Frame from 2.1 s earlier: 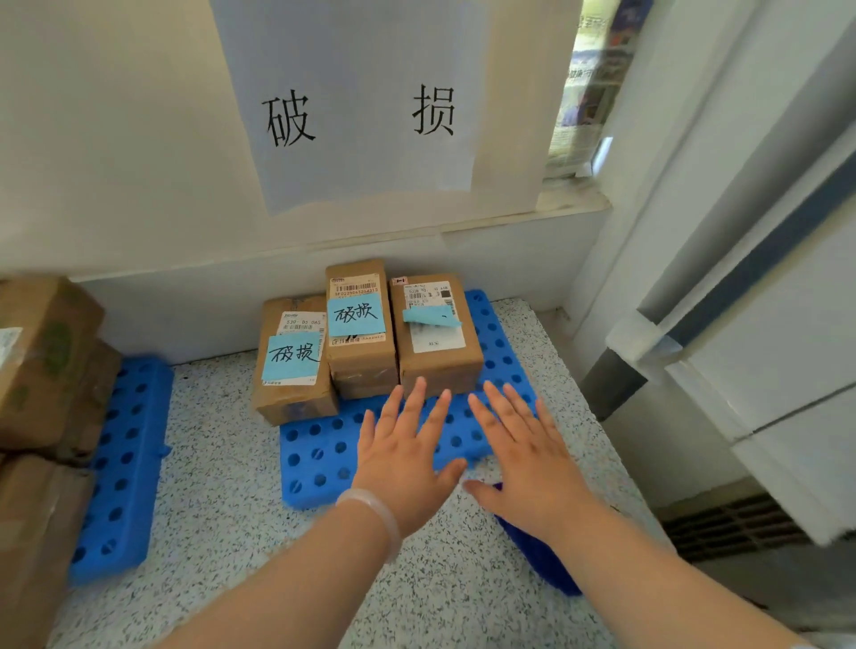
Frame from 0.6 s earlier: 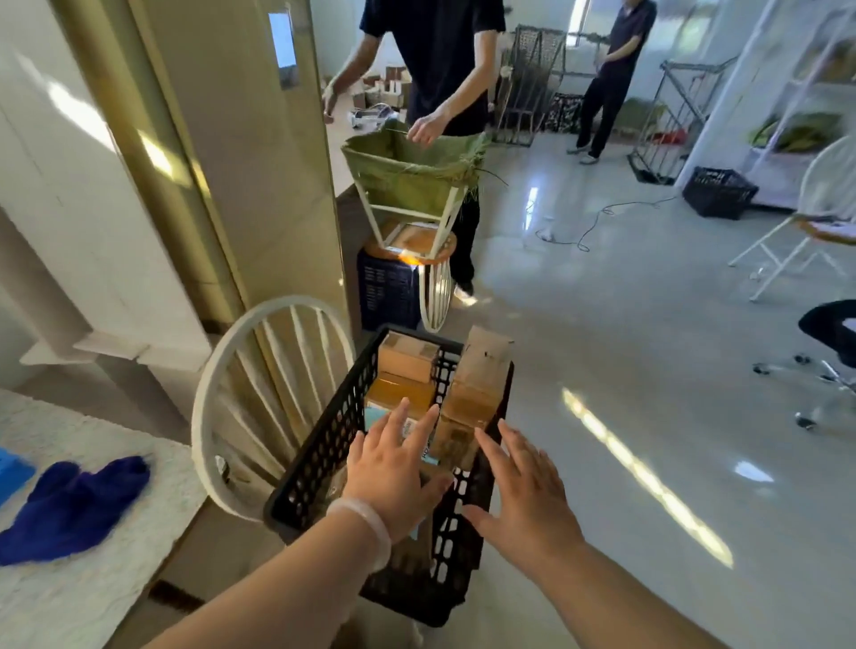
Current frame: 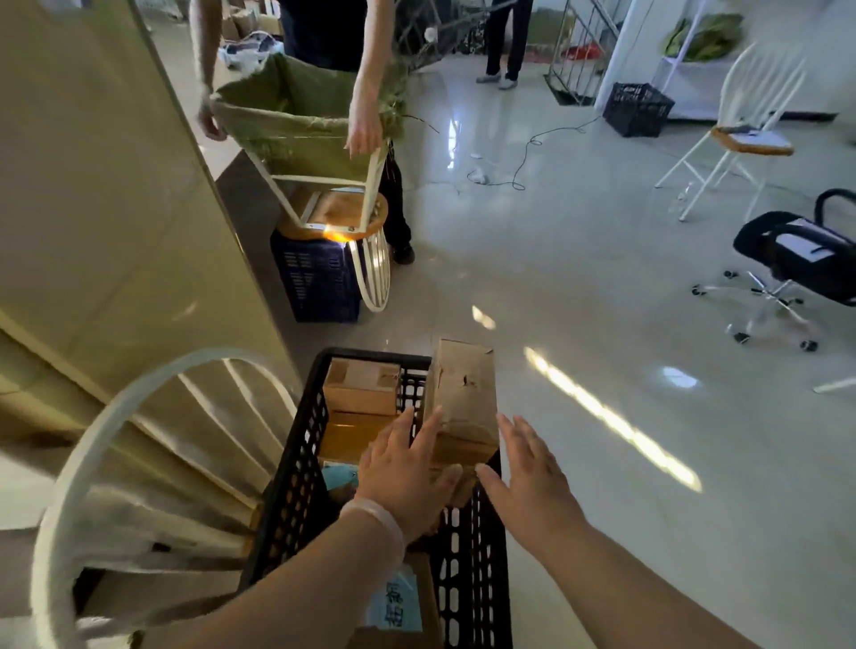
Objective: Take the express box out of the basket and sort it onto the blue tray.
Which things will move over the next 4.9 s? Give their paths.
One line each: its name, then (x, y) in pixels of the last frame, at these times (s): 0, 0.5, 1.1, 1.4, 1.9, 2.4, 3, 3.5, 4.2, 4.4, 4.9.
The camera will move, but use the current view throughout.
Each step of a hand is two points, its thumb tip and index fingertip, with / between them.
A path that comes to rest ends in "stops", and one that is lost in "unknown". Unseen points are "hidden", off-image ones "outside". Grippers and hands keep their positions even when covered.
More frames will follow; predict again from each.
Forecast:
clear-taped cardboard box with blue 破损 note: (463, 397) (458, 388) (447, 387) (469, 424) (507, 529) (478, 630) (411, 601) outside hidden hidden outside
left hand: (460, 461)/(441, 401) (469, 422)/(457, 378) (474, 426)/(432, 380) (495, 487)/(428, 413) (514, 595)/(430, 494) outside/(430, 578) outside/(290, 559) outside unknown
right hand: (478, 459)/(501, 406) (469, 418)/(500, 396) (465, 420)/(477, 387) (495, 485)/(487, 430) (527, 576)/(547, 477) (529, 563)/(548, 458) (451, 557)/(478, 489) outside/(98, 644) unknown

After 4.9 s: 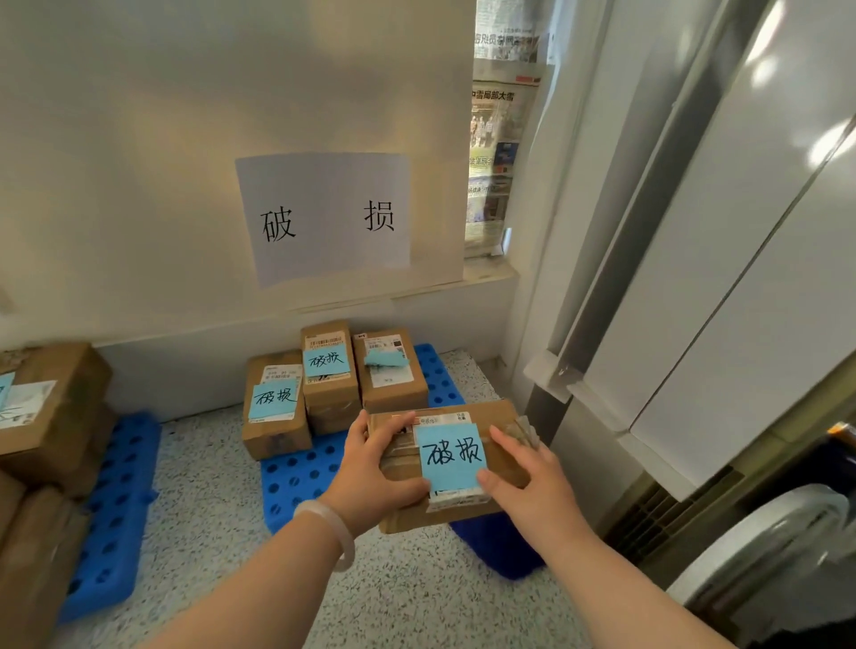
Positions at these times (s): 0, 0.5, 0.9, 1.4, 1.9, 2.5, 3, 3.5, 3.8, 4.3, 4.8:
clear-taped cardboard box with blue 破损 note: (451, 462) (432, 440) (417, 442) (392, 459) (335, 471) (304, 455) (304, 465) (304, 465) (304, 465) hidden hidden
left hand: (430, 483)/(419, 414) (414, 460)/(388, 397) (396, 463)/(368, 405) (369, 480)/(340, 425) (312, 494)/(285, 443) (300, 481)/(259, 428) (307, 470)/(270, 414) (501, 544)/(495, 449) outside/(712, 543) outside outside
right hand: (478, 470)/(488, 422) (457, 443)/(462, 399) (440, 445)/(445, 401) (415, 462)/(419, 415) (356, 476)/(363, 431) (319, 465)/(333, 417) (324, 482)/(346, 415) (469, 573)/(513, 487) outside/(694, 581) outside outside

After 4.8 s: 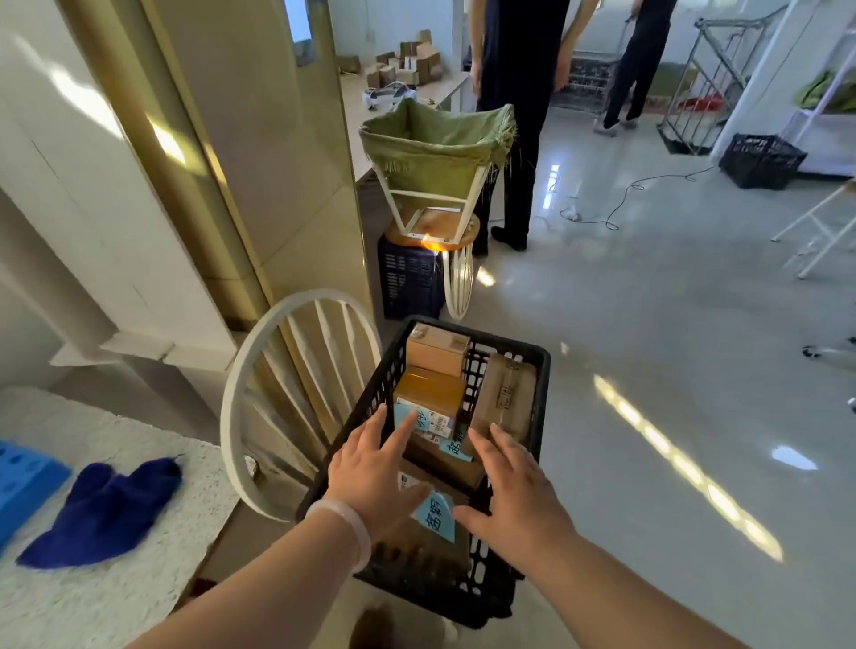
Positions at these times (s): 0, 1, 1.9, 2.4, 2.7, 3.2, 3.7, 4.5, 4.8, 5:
wide cardboard box with blue 超期 note: (423, 525) (409, 509) (428, 466) (449, 402) (470, 391) (487, 369) (472, 380) (175, 439) outside outside
left hand: (434, 479)/(414, 401) (399, 514)/(402, 467) (406, 452)/(409, 404) (427, 377)/(429, 319) (440, 351)/(447, 302) (486, 387)/(451, 308) (475, 421)/(437, 321) (204, 495)/(128, 394) outside outside
right hand: (449, 504)/(473, 418) (430, 513)/(458, 492) (466, 462)/(498, 442) (511, 399)/(518, 389) (526, 384)/(532, 378) (544, 375)/(547, 371) (497, 392)/(531, 330) (204, 472)/(195, 385) outside outside

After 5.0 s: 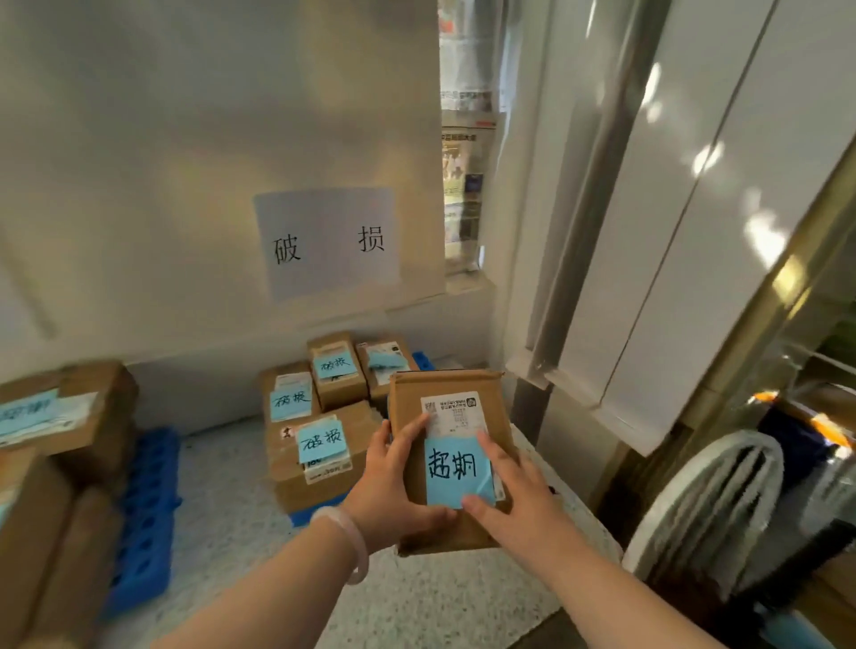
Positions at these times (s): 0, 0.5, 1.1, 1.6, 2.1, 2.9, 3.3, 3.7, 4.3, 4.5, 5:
wide cardboard box with blue 超期 note: (451, 459) (303, 438) (84, 456) outside outside outside outside outside outside outside hidden
left hand: (458, 510)/(431, 412) (311, 490)/(274, 402) (107, 509)/(5, 420) outside outside outside outside outside outside outside outside
right hand: (458, 491)/(481, 423) (309, 472)/(322, 403) (95, 491)/(116, 401) outside outside outside outside outside outside outside outside

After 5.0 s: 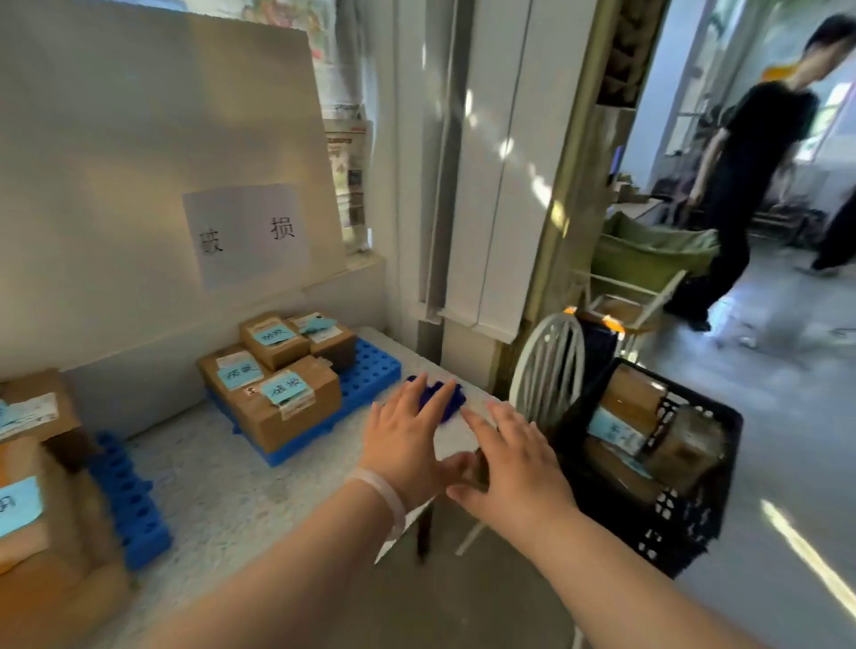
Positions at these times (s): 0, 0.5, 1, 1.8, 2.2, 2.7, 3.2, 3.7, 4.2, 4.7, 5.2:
small yellow-taped box with blue 破损 note: (621, 419) (621, 419) (621, 419) (621, 419) (621, 419) (633, 422) (638, 413) (686, 387) (702, 354) (625, 332) (492, 329)
left hand: (473, 445)/(454, 370) (679, 480)/(666, 397) (678, 420)/(675, 365) (667, 411)/(660, 377) (657, 407)/(639, 379) (637, 428)/(622, 399) (632, 413)/(620, 390) (674, 380)/(663, 365) (685, 351)/(673, 352) (624, 334)/(602, 308) (493, 341)/(474, 307)
right hand: (445, 473)/(467, 392) (663, 496)/(704, 427) (671, 431)/(717, 392) (672, 424)/(703, 402) (672, 421)/(697, 401) (627, 425)/(663, 435) (636, 422)/(659, 422) (705, 376)/(720, 354) (713, 360)/(727, 324) (634, 346)/(633, 297) (502, 350)/(491, 295)

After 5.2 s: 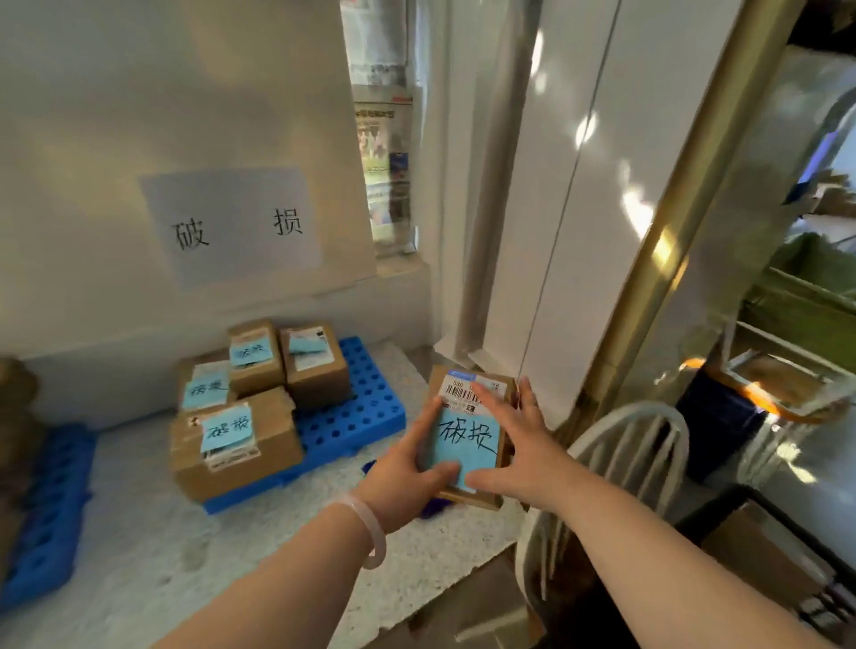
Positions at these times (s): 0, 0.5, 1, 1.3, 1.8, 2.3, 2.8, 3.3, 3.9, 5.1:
small yellow-taped box with blue 破损 note: (467, 435) (255, 410) (227, 376) (290, 336) (329, 358) (326, 396) (322, 393) (317, 387) (317, 387) hidden
left hand: (456, 462)/(440, 395) (255, 436)/(234, 383) (238, 405)/(208, 358) (303, 356)/(270, 320) (347, 387)/(309, 354) (340, 416)/(303, 389) (339, 415)/(302, 391) (340, 437)/(319, 408) (339, 446)/(323, 408) outside/(798, 620)
right hand: (466, 481)/(473, 381) (268, 442)/(272, 370) (239, 407)/(239, 356) (308, 355)/(300, 320) (350, 388)/(335, 348) (344, 415)/(332, 385) (342, 416)/(330, 384) (340, 453)/(339, 402) (334, 461)/(339, 400) outside

